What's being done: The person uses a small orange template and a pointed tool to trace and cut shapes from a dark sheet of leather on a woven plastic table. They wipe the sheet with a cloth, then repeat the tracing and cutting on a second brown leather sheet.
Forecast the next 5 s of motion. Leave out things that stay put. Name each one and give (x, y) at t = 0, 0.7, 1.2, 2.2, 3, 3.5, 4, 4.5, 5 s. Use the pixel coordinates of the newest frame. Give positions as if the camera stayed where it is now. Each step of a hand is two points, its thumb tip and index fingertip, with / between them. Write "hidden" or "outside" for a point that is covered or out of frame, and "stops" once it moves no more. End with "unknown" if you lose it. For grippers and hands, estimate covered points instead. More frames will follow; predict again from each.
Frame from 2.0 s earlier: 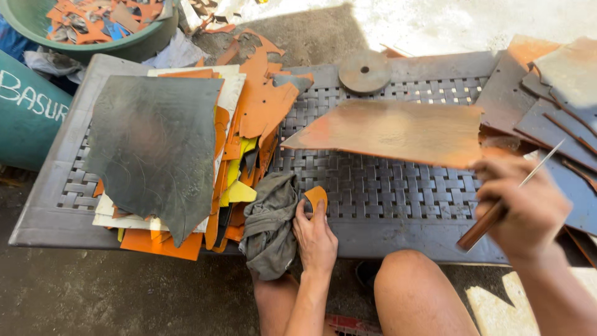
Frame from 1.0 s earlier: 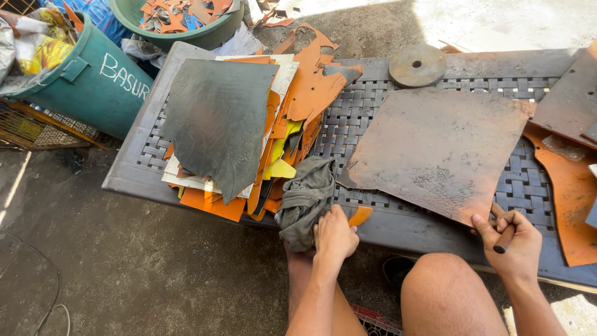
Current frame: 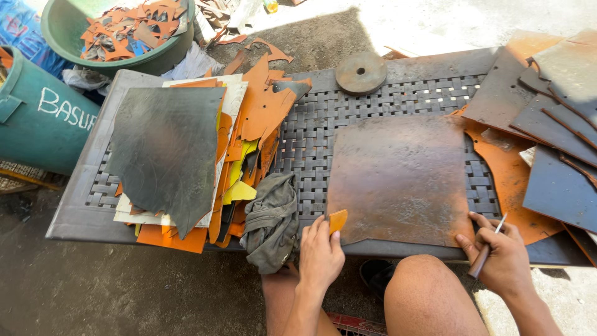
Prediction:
brown leather sheet: (399, 181) (386, 186) stops
small curved orange template: (337, 221) (331, 240) (335, 236) (328, 112) (316, 114) stops
pointed tool with wooden handle: (487, 248) (480, 246) (478, 245) (486, 237) (479, 228) (480, 228) (475, 230) (478, 235) (475, 236)
gray-green cloth: (271, 222) (271, 222) (271, 222) (271, 222) (308, 198) (339, 220) (347, 191) (314, 180) (344, 207)
left hand: (335, 233)/(328, 222) (330, 254)/(321, 243) (335, 248)/(322, 235) (319, 130)/(316, 116) (317, 194)/(316, 172) (379, 217)/(378, 199) (386, 177)/(383, 162) (355, 153)/(355, 138) (403, 191)/(406, 175)
right hand: (460, 241)/(480, 250) (451, 244)/(475, 249) (451, 238)/(475, 247) (467, 215)/(479, 232) (451, 220)/(468, 217) (450, 225)/(466, 209) (446, 225)/(462, 208) (448, 224)/(465, 220) (448, 225)/(464, 226)

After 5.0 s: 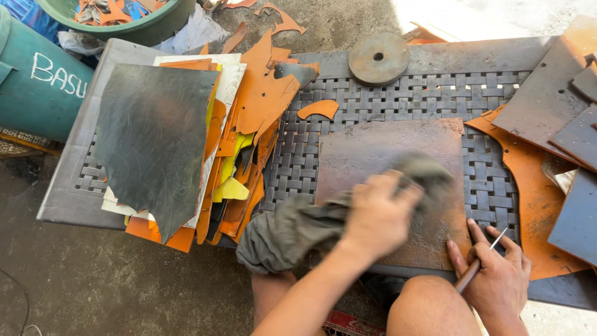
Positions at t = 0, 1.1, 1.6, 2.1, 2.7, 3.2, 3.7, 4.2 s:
pointed tool with wooden handle: (479, 261) (485, 272) (495, 213) (498, 209) (501, 204) stops
gray-green cloth: (338, 217) (284, 209) (239, 271) (400, 130) (413, 208) (408, 161) (394, 197) (374, 174)
left hand: (403, 210)/(409, 191) (296, 184)/(288, 170) (264, 218)/(227, 218) unknown
right hand: (451, 248)/(469, 250) (455, 253)/(474, 232) (495, 217)/(482, 188) (458, 176)/(437, 128) (379, 241)/(391, 201) (385, 183)/(392, 150) (370, 213)/(376, 182) (353, 182)/(359, 156)

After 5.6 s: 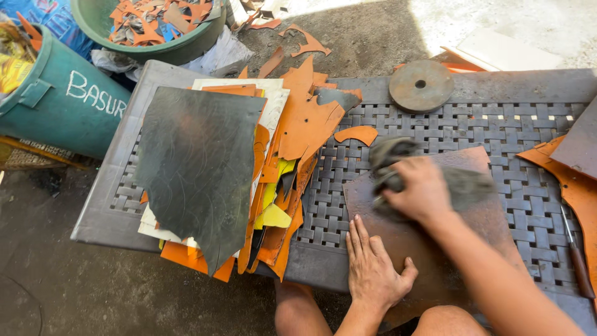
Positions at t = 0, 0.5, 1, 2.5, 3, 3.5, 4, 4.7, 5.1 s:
pointed tool with wooden handle: (576, 254) (576, 254) (576, 254) (576, 254) (576, 254) (576, 254) (576, 254) (575, 220) (515, 262)
gray-green cloth: (420, 179) (432, 176) (513, 157) (466, 285) (451, 192) (498, 272) outside outside (297, 288)
left hand: (407, 259)/(373, 238) (407, 256)/(370, 237) (410, 255)/(373, 238) (357, 257)/(336, 229) (355, 261)/(337, 233) (342, 255)/(338, 214) (395, 300)/(383, 265) (282, 293)/(256, 260) (344, 247)/(335, 215)
right hand: (389, 191)/(397, 170) (399, 181)/(409, 160) (465, 153)/(485, 134) (444, 279)/(435, 243) (419, 190)/(428, 165) (511, 195)/(507, 184) (460, 275)/(450, 246) (561, 255)/(570, 229) (487, 270)/(505, 241)

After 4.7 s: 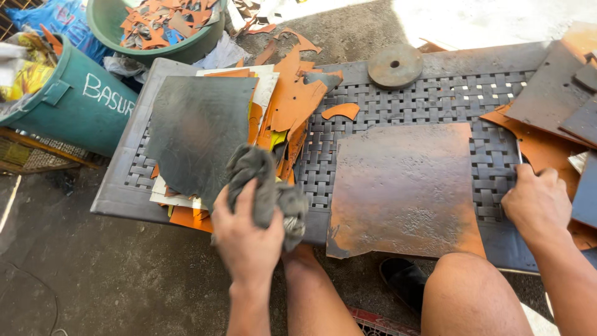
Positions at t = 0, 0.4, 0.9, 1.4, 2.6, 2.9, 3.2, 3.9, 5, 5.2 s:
brown leather sheet: (405, 191) (405, 191) (405, 191) (403, 188) (419, 186) stops
small curved orange template: (341, 110) (341, 110) (341, 110) (341, 110) (342, 111) (344, 114) (345, 116) (366, 166) (362, 157) (362, 158)
pointed tool with wooden handle: (520, 157) (468, 185) (462, 194) (504, 224) (484, 212) (485, 211) (491, 211) (414, 173) (367, 151) (367, 151)
gray-green cloth: (261, 196) (289, 200) (293, 185) stops
left hand: (277, 210)/(255, 181) (331, 194)/(322, 168) (351, 205)/(347, 183) (368, 203)/(341, 178) (335, 128)/(339, 101) (333, 129)/(333, 107) (341, 130)/(339, 115) (365, 185)/(360, 162) (358, 174)/(358, 154) (358, 175)/(359, 155)
right hand: (513, 190)/(519, 168) (450, 200)/(463, 175) (449, 197)/(451, 191) (470, 216)/(490, 199) (470, 224)/(480, 224) (475, 220)/(484, 221) (479, 216)/(487, 219) (408, 198)/(408, 180) (367, 181)/(370, 165) (367, 181)/(370, 166)

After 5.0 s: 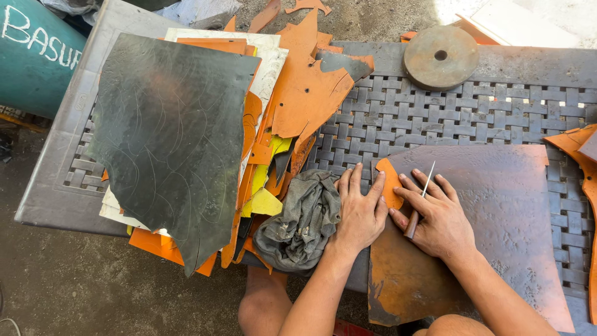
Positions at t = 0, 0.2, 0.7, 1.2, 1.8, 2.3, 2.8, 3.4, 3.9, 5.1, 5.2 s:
small curved orange template: (391, 182) (391, 182) (392, 183) (392, 182) (393, 183) (394, 182) (399, 185) (399, 185) (395, 183) (395, 209) (396, 207)
pointed tool with wooden handle: (420, 202) (420, 202) (420, 202) (420, 202) (421, 202) (420, 203) (451, 159) (436, 161) (423, 220) (420, 249) (416, 245)
left hand: (381, 199)/(384, 174) (381, 200)/(385, 175) (378, 198)/(386, 173) (363, 192)/(385, 175) (380, 201)/(385, 176) (381, 197)/(387, 179) (389, 185)/(386, 171) (382, 190)/(382, 185) (381, 190)/(377, 192) (390, 187)/(392, 188) (390, 190)/(393, 188)
right hand: (393, 211)/(398, 190) (393, 211)/(398, 191) (393, 212)/(399, 189) (389, 214)/(397, 193) (389, 216)/(398, 193) (390, 214)/(395, 193) (444, 146)/(426, 148) (418, 148)/(405, 160) (408, 200)/(419, 211) (402, 236)/(395, 226) (396, 236)/(391, 224)

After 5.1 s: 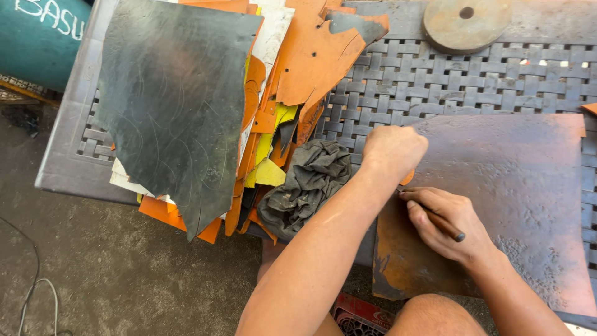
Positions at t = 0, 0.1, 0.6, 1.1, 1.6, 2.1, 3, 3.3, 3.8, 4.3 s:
small curved orange template: (408, 175) (409, 173) (405, 164) (402, 156) (399, 163) (401, 160) (402, 152) (398, 151) (410, 193) (416, 175)
pointed tool with wooden handle: (433, 217) (428, 213) (422, 206) (442, 111) (405, 124) (391, 107) (399, 81) (456, 88) (508, 177) (515, 184)
left hand: (403, 153)/(406, 154) (403, 156)/(407, 154) (407, 151)/(409, 154) (436, 178)/(428, 175) (433, 187)/(427, 187) (431, 186)/(426, 185) (427, 179)/(415, 176) (430, 179)/(424, 173) (394, 217)/(376, 181) (395, 173)/(407, 150)
right hand: (413, 203)/(407, 193) (408, 203)/(402, 191) (404, 195)/(414, 197) (413, 117)/(406, 125) (393, 137)/(393, 149) (381, 134)/(387, 134) (380, 90)/(395, 103) (430, 86)/(435, 102) (490, 160)/(489, 158) (490, 165)/(487, 158)

